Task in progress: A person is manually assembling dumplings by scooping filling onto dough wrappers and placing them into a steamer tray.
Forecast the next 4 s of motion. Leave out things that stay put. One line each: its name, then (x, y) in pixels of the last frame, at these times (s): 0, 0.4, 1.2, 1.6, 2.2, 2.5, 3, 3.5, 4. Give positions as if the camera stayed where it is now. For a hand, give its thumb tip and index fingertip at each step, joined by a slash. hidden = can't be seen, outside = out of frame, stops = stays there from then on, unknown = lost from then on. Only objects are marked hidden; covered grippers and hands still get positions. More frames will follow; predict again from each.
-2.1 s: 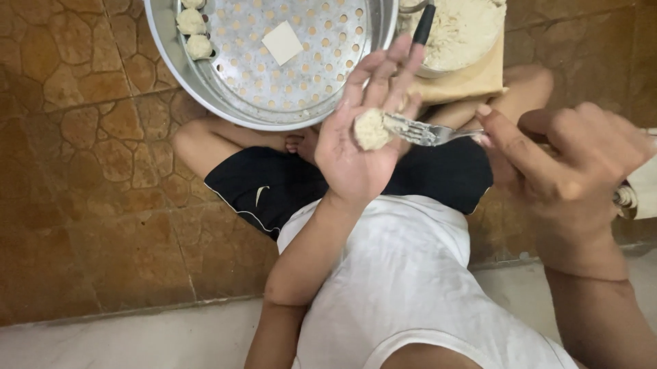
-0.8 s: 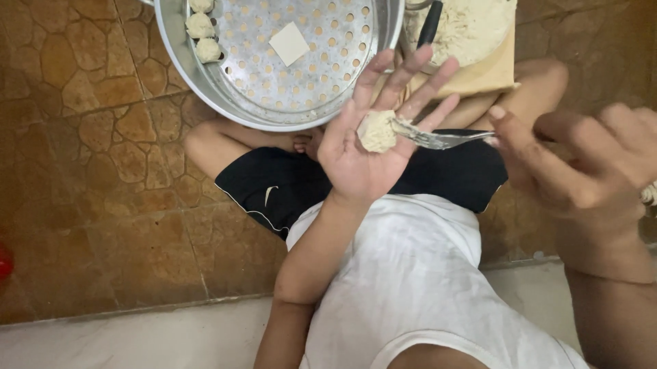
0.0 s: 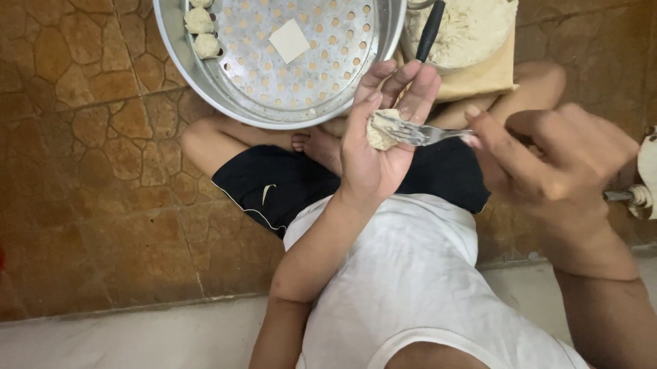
metal fork: (433, 134) (461, 134) (452, 138) (430, 136) (435, 136) (456, 128) (459, 128) (462, 129) (452, 132)
left hand: (382, 96)/(391, 71) (366, 90)/(385, 67) (374, 98)/(374, 67) (380, 98)/(381, 73) (380, 100)/(381, 75) (375, 97)/(379, 72) (371, 95)/(375, 60) (379, 97)/(382, 62) (384, 96)/(385, 67)
right hand: (476, 137)/(471, 117) (506, 128)/(502, 109) (483, 132)/(484, 119) (472, 135)/(467, 123) (471, 132)/(466, 117) (494, 125)/(495, 109) (488, 123)/(496, 108) (504, 127)/(502, 104) (492, 126)/(487, 113)

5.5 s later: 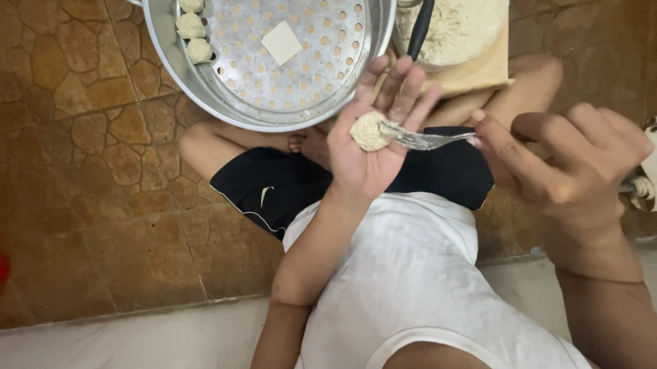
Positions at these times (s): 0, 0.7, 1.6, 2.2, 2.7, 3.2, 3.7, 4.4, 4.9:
metal fork: (436, 140) (436, 141) (434, 133) (425, 141) (427, 147) (434, 133) (442, 131) (428, 132) (446, 129)
left hand: (373, 96)/(384, 63) (379, 97)/(378, 65) (376, 101)/(388, 61) (380, 98)/(381, 68) (377, 99)/(378, 69) (372, 97)/(375, 69) (331, 91)/(374, 49) (371, 101)/(369, 68) (370, 105)/(368, 69)
right hand: (476, 126)/(472, 121) (481, 144)/(470, 120) (476, 117)/(469, 114) (461, 145)/(457, 126) (462, 147)/(456, 126) (472, 135)/(468, 115) (479, 129)/(478, 113) (468, 122)/(463, 117) (481, 120)/(480, 107)

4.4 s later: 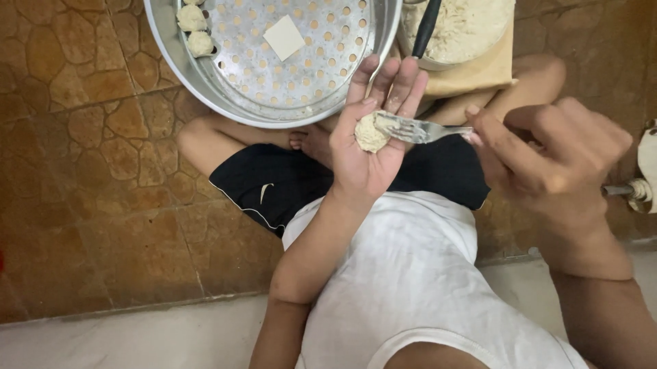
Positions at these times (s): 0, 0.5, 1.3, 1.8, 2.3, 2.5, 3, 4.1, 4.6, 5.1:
metal fork: (433, 130) (452, 127) (450, 133) (458, 127) (514, 69) (520, 30) (520, 9) outside (532, 4) outside
round filled dumpling: (373, 132) (373, 132) (373, 128) (373, 127) (364, 122) (358, 124) stops
left hand: (376, 98)/(375, 64) (375, 102)/(374, 65) (360, 88)/(377, 59) (378, 97)/(376, 57) (353, 87)/(360, 60) (347, 89)/(355, 63) (346, 99)/(354, 61) (352, 96)/(360, 64) (354, 92)/(367, 61) (351, 88)/(364, 61)
right hand: (474, 121)/(470, 115) (488, 119)/(487, 106) (485, 125)/(487, 126) (491, 119)/(494, 111) (558, 77)/(555, 63) (552, 52)/(546, 34) (549, 38)/(537, 17) (618, 5)/outside (563, 24)/(547, 9) (567, 22)/(547, 1)

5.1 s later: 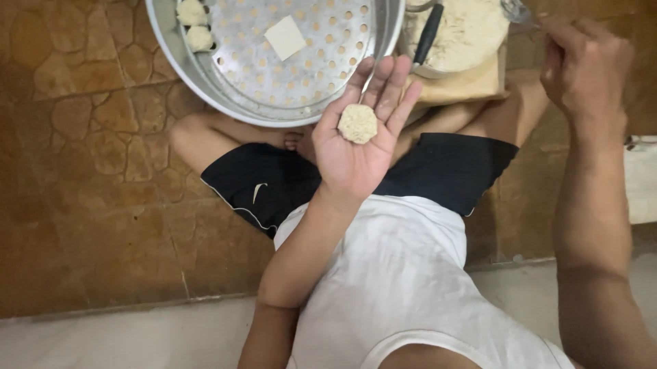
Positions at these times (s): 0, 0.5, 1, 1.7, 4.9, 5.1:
metal fork: (525, 16) (525, 16) (538, 14) (505, 29) hidden hidden
left hand: (354, 91)/(368, 64) (348, 94)/(359, 67) (343, 95)/(357, 67) (355, 93)/(365, 64) (265, 71)/(278, 58) (231, 69)/(242, 50)
right hand: (556, 39)/(537, 19) (536, 38)/(526, 23) (561, 44)/(547, 21) (516, 62)/(506, 34) outside (303, 42)/(284, 14)

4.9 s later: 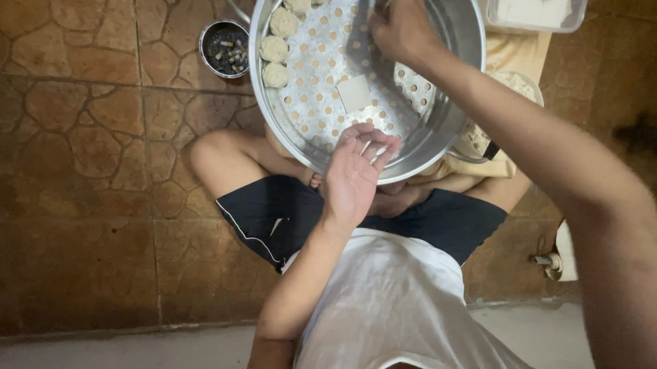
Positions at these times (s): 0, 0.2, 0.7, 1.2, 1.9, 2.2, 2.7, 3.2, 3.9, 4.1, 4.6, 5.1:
metal fork: hidden hidden (541, 130) (541, 130) (541, 130) (531, 140) (560, 142) (567, 117) (532, 130) (533, 136) (527, 162) (514, 147)
square dough wrapper: (354, 93) (354, 93) (351, 94) (360, 91) (439, 151) (436, 138) (429, 138) (434, 134) (423, 133) (424, 133) (430, 134) (430, 134)
left hand: (352, 140)/(368, 131) (322, 133)/(336, 117) (313, 127)/(324, 110) (318, 127)/(329, 110) (439, 146)/(435, 110) (439, 131)/(434, 101) (434, 129)/(427, 102) (440, 127)/(432, 101) (429, 124)/(420, 98) (429, 123)/(421, 98) (433, 123)/(428, 99) (433, 125)/(430, 100)
right hand: (379, 29)/(370, 3) (366, 104)/(353, 74) (357, 111)/(352, 86) (366, 88)/(369, 82) (575, 163)/(568, 153) (539, 169)/(549, 146) (591, 170)/(576, 161) (597, 156)/(592, 152) (568, 144)/(554, 130) (568, 157)/(554, 138) (563, 177)/(570, 188) (534, 157)/(548, 173)

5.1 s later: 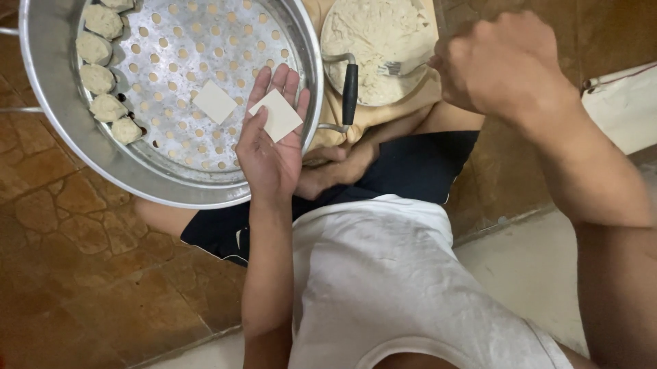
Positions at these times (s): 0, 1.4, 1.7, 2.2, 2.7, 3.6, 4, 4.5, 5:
metal fork: (417, 64) (407, 59) (409, 60) (412, 60) (423, 56) (406, 30) (419, 48) (432, 44) (416, 39)
right hand: (439, 68)/(470, 77) (427, 69)/(445, 87) (428, 63)/(437, 76) (430, 66)/(435, 75) (448, 63)/(446, 71) (453, 34)/(441, 39) (480, 59)/(468, 70) (476, 64)/(493, 78) (421, 33)/(464, 50)

